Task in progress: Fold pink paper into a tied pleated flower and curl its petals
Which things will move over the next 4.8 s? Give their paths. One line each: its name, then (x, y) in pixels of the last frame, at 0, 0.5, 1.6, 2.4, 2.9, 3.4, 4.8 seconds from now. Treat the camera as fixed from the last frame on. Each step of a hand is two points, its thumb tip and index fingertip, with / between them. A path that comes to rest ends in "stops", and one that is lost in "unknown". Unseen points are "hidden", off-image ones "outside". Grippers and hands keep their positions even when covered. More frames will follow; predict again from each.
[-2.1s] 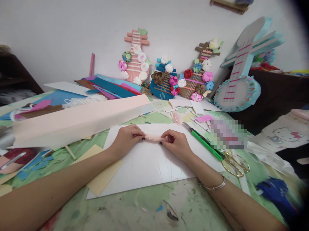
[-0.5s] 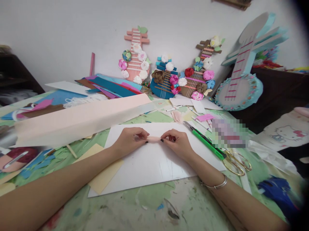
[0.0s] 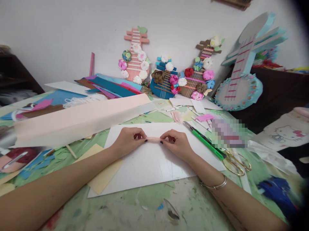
pleated pink paper strip: (177, 117) (177, 117) (177, 117) (177, 117) (177, 117) (177, 117) (162, 106)
left hand: (144, 139)/(145, 140) (145, 139)/(145, 140) (143, 138)/(148, 137) (148, 141)/(152, 142) (152, 126)/(155, 127) (172, 116)/(184, 115) (164, 107)/(162, 109)
right hand: (164, 141)/(161, 140) (166, 142)/(161, 139) (163, 141)/(154, 138) (159, 142)/(153, 141) stops

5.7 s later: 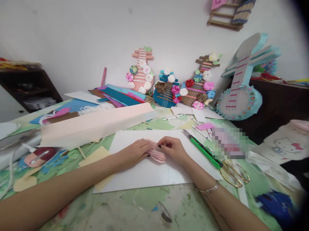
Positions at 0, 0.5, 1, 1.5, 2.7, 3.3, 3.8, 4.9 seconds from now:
pleated pink paper strip: (154, 148) (152, 151) (151, 149) (147, 148) stops
pleated pink paper strip: (156, 155) (154, 153) (151, 150) (148, 148) (149, 145) (149, 145) hidden hidden
left hand: (150, 152)/(153, 152) (149, 150)/(150, 150) (147, 150)/(150, 146) (146, 150)/(151, 144) (143, 144)/(142, 146) (142, 145)/(149, 139) (144, 145)/(146, 146) (144, 146)/(146, 143)
right hand: (162, 147)/(158, 147) (154, 156)/(152, 151) (159, 150)/(154, 147) (157, 149)/(148, 146) (160, 145)/(154, 141) (159, 147)/(150, 143) stops

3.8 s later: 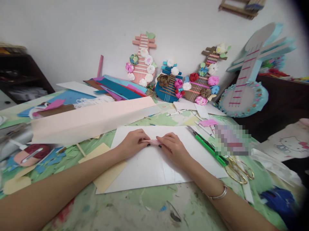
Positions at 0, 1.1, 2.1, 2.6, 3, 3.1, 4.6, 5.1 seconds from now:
left hand: (149, 142)/(151, 143) (149, 143)/(150, 139) (148, 143)/(148, 144) (145, 141)/(147, 141) (145, 141)/(146, 140) (145, 141)/(147, 141) (153, 148)/(155, 147) (114, 109)/(114, 103)
right hand: (162, 144)/(155, 138) (164, 145)/(155, 140) (162, 145)/(159, 141) (164, 143)/(159, 137) (164, 143)/(160, 138) (164, 142)/(159, 138) (161, 147)/(156, 147) (159, 145)/(157, 148)

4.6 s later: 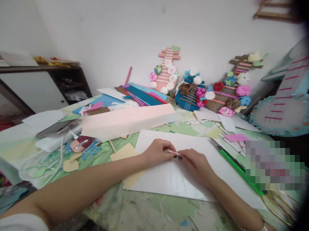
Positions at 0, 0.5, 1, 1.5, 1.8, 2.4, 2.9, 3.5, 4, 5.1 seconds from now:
pleated pink paper strip: (177, 154) (174, 151) (174, 152) (175, 151) (174, 150) (174, 151) (180, 148) (202, 141) (201, 151) (178, 159)
large pale pink paper sheet: (129, 121) (130, 119) (130, 118) (134, 111) (133, 103) (136, 107) stops
thin white tie: hidden hidden hidden hidden hidden hidden (145, 108) (206, 155) (201, 152) (181, 153)
left hand: (175, 156)/(176, 155) (140, 114)/(140, 108) (128, 115)/(129, 105) (135, 98)/(135, 99) (134, 93)/(135, 93) (135, 133)/(136, 131) (145, 110)/(143, 111) (210, 160)/(205, 159) (201, 151)/(199, 153) (183, 154)/(180, 153)
right hand: (182, 157)/(177, 156) (180, 154)/(177, 157) (180, 154)/(177, 157) (181, 154)/(178, 157) (181, 153)/(178, 157) (181, 153)/(179, 159) (185, 151)/(181, 155) (205, 143)/(199, 145) (198, 148)/(195, 150) (186, 158)/(181, 156)

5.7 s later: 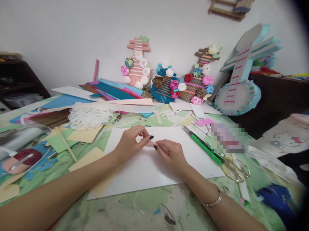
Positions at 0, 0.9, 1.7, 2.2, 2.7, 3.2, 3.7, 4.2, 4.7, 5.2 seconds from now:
pleated pink paper strip: (153, 144) (161, 138) hidden hidden hidden (152, 143) (153, 139) (152, 145) (151, 147) (151, 141)
thin white tie: (152, 141) (164, 139) hidden hidden hidden (157, 144) (157, 142) (162, 139) (156, 142) (148, 144)
left hand: (151, 136)/(146, 139) (140, 129)/(144, 130) (114, 114)/(116, 114) (113, 112)/(116, 109) (113, 107)/(118, 103) (153, 145)/(154, 145) (144, 140)/(148, 135) (147, 146)/(147, 148) (147, 150)/(152, 150) (146, 145)/(145, 147)
right hand: (158, 147)/(154, 146) (166, 141)/(163, 141) unknown

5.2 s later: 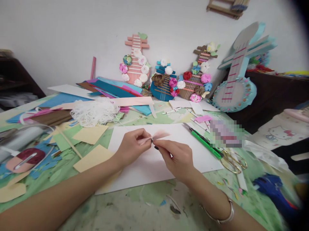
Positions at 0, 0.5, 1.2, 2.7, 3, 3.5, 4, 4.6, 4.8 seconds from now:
pleated pink paper strip: (154, 137) (156, 137) (159, 141) (151, 138) (150, 137) (152, 143) (151, 154) (151, 141) (151, 140)
thin white tie: (153, 141) (158, 141) (155, 141) (156, 143) (157, 141) (159, 143) (159, 150) (156, 145) (157, 145)
left hand: (150, 142)/(149, 144) (154, 138)/(147, 143) (160, 147)/(156, 142) (155, 140)/(156, 140) (154, 138)/(152, 141) (156, 145)/(155, 148) (159, 154)/(158, 159) (153, 140)/(150, 139) (154, 140)/(149, 139)
right hand: (161, 147)/(153, 145) (157, 143)/(157, 140) (159, 144)/(158, 144) (162, 148)/(162, 156) (162, 145)/(157, 144) (164, 145)/(165, 149) (164, 148)/(161, 153) (171, 148)/(161, 150) (168, 147)/(162, 148)

